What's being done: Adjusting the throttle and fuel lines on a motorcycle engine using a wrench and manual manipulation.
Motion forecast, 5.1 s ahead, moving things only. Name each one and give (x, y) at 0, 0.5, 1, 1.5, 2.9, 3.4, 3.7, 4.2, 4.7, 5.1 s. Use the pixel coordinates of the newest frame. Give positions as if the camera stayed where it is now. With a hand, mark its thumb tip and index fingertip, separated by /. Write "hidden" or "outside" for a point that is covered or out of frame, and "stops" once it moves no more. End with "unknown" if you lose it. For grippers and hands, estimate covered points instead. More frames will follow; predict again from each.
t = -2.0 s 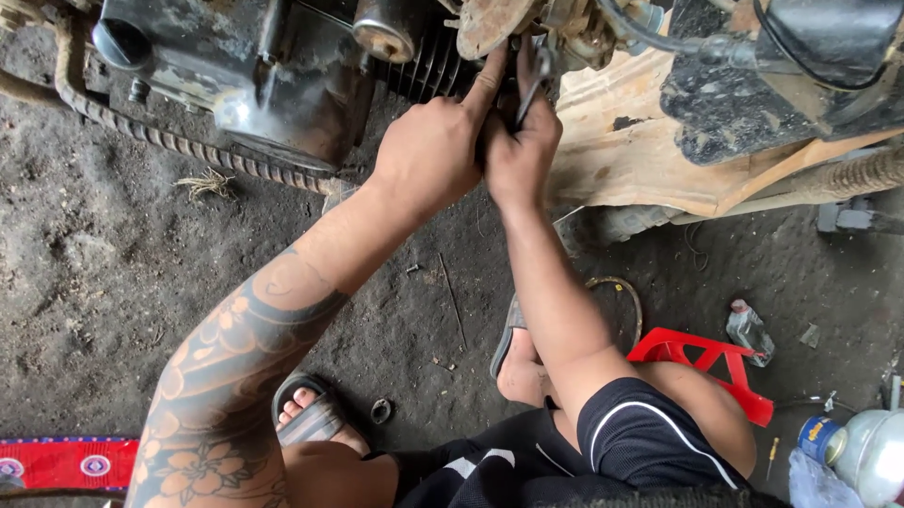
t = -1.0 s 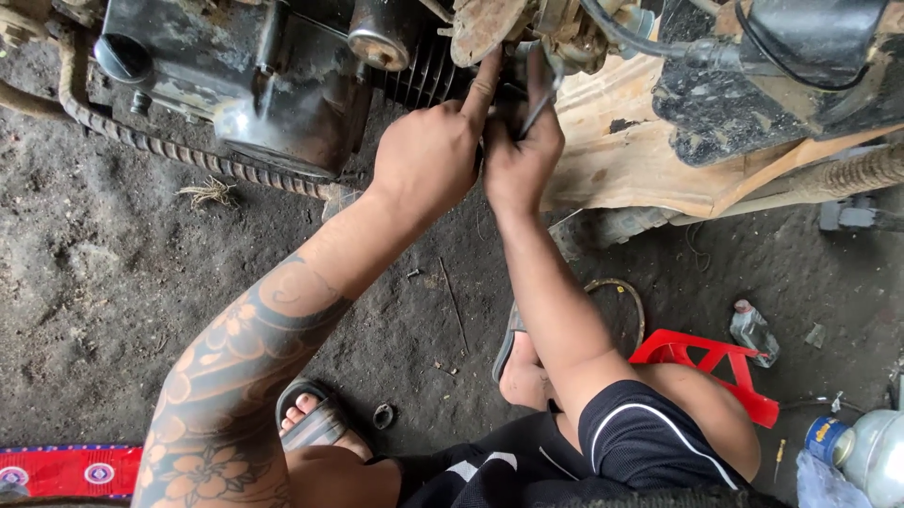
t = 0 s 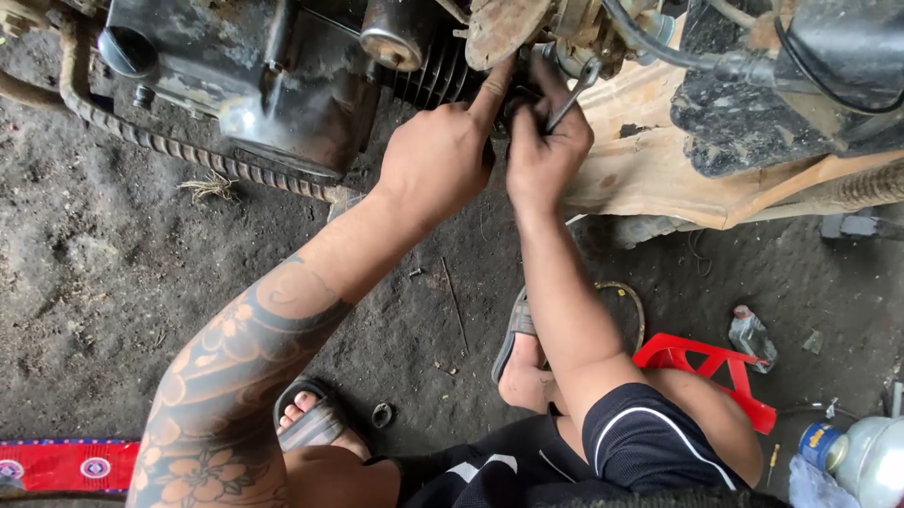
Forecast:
small steel combination wrench: (559, 114) (555, 111) (551, 107) (557, 110) (557, 87) (548, 85) (554, 91) stops
left hand: (473, 147)/(505, 55) (487, 122)/(512, 57) (475, 151)/(512, 47) (499, 140)/(518, 63) (448, 166)/(470, 101) (443, 165)/(459, 122) (449, 165)/(452, 136) (451, 165)/(452, 146) stops
right hand: (522, 107)/(535, 69) (517, 100)/(537, 61) (516, 107)/(546, 47) (511, 86)/(541, 54) (517, 63)/(523, 64) (515, 61)/(518, 69) (524, 64)/(538, 52) (524, 65)/(530, 61) (522, 64)/(525, 71) (517, 65)/(518, 66)

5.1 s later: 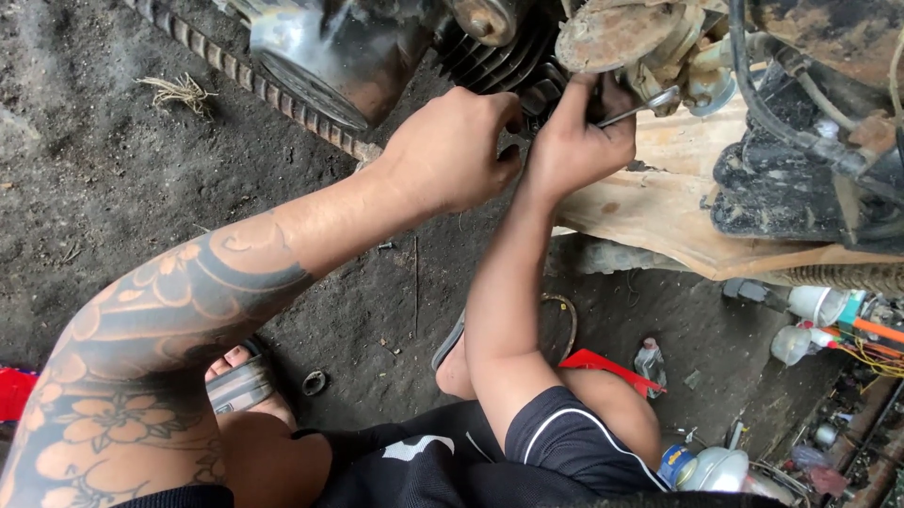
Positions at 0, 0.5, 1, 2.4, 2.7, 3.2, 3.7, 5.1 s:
left hand: (506, 159)/(502, 137) (503, 157)/(503, 135) (505, 164)/(503, 133) (506, 159)/(505, 116) (512, 172)/(552, 65) (545, 178)/(595, 58) (546, 175)/(591, 62) (523, 153)/(592, 55)
right hand: (591, 78)/(589, 79) (588, 78)/(592, 81) (587, 80)/(592, 77) (600, 97)/(613, 94) (597, 123)/(605, 100) (597, 144)/(622, 86) (613, 143)/(631, 90) (606, 134)/(597, 112)

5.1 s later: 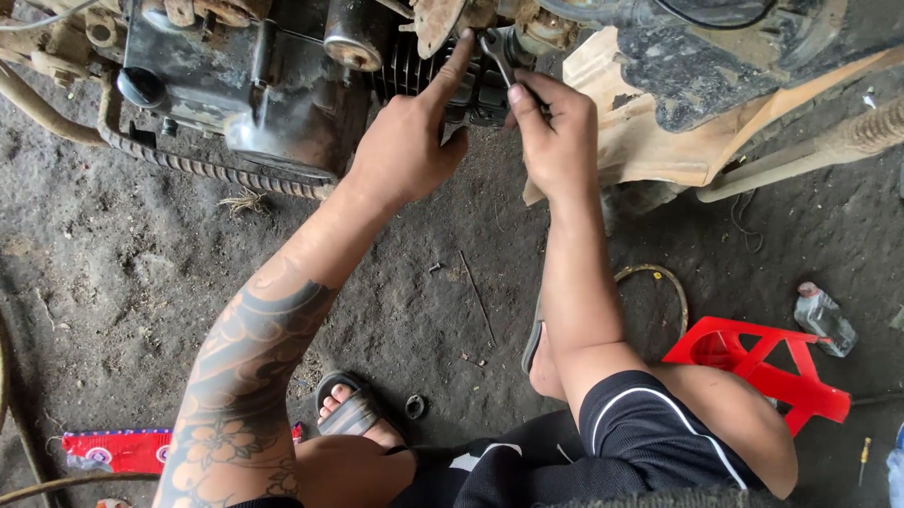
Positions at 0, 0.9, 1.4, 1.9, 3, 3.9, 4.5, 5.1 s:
small steel combination wrench: (510, 80) (484, 97) (509, 109) (502, 86) (527, 96) (529, 99) (529, 97) (506, 87)
left hand: (456, 139)/(465, 30) (447, 141)/(467, 30) (443, 146)/(469, 36) (439, 137)/(467, 37) (450, 137)/(467, 38) (447, 134)/(463, 38) (477, 101)/(472, 43) (445, 127)/(460, 41)
right hand: (514, 89)/(505, 73) (484, 103)/(492, 79) (510, 121)/(493, 117) (480, 99)/(486, 34) (489, 96)/(497, 52) (496, 105)/(490, 71) (495, 91)/(514, 43) (484, 72)/(487, 45)

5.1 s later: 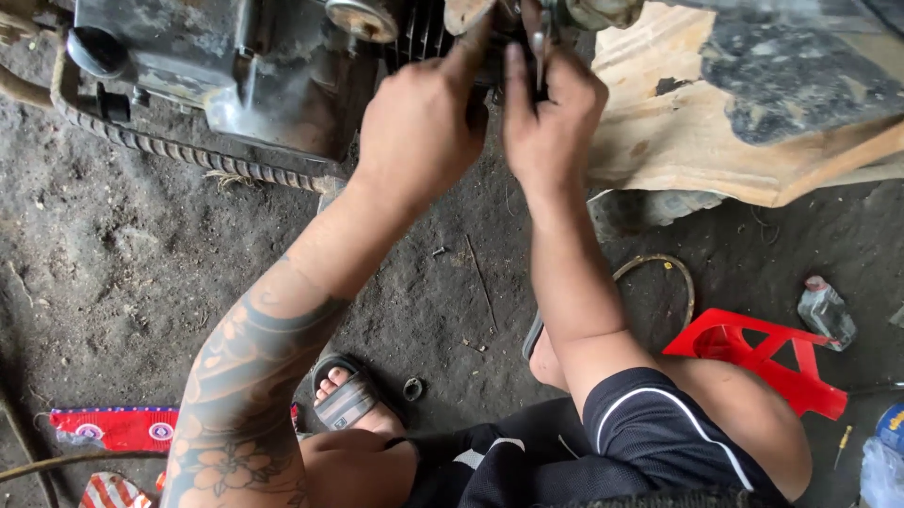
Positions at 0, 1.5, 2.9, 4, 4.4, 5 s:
small steel combination wrench: (540, 68) (569, 41) hidden (590, 31) (571, 71) (505, 83)
left hand: (462, 110)/(486, 5) (399, 165)/(412, 164) unknown
right hand: (515, 47)/(521, 13) (517, 6)/(537, 1) outside (569, 24)/(564, 6) (560, 14)/(538, 25) (521, 24)/(492, 53)

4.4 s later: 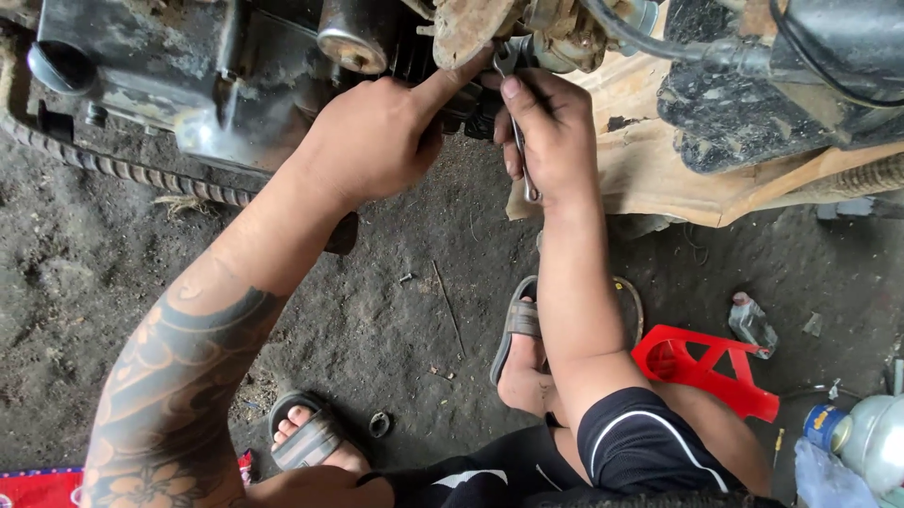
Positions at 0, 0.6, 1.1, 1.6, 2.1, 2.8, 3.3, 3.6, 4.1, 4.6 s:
small steel combination wrench: (518, 130) (461, 138) (521, 94) (526, 136) (512, 131) (491, 145) (519, 129) (521, 120) (474, 160) (511, 95)
left hand: (432, 131)/(477, 50) (433, 137)/(489, 44) (430, 134)/(490, 40) (431, 127)/(493, 41) (428, 140)/(484, 39) stops
right hand: (508, 83)/(489, 89) (474, 89)/(448, 111) (507, 83)/(519, 127) (498, 85)/(489, 90) (511, 80)/(480, 113) (478, 101)/(478, 106) (514, 101)/(512, 150) (506, 98)/(518, 138) (477, 106)/(451, 141) (497, 86)/(502, 128)

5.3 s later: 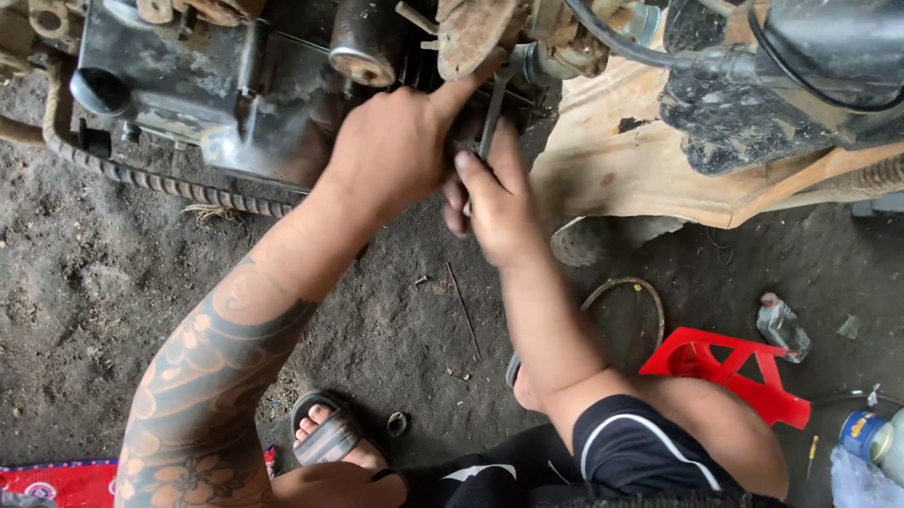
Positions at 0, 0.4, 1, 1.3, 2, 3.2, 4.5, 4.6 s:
small steel combination wrench: (486, 138) (536, 114) (548, 98) (548, 92) (517, 114) (545, 106) (544, 98) (524, 104)
left hand: (452, 136)/(492, 49) (431, 142)/(473, 57) (439, 134)/(491, 47) (436, 135)/(491, 49) (443, 141)/(489, 46) (431, 144)/(486, 46) stops
right hand: (464, 159)/(497, 125) (534, 127)/(521, 165) (546, 96)/(553, 139) (554, 84)/(564, 126) (526, 118)/(518, 137) (543, 111)/(546, 86) (539, 95)/(539, 109) (516, 113)/(507, 117)

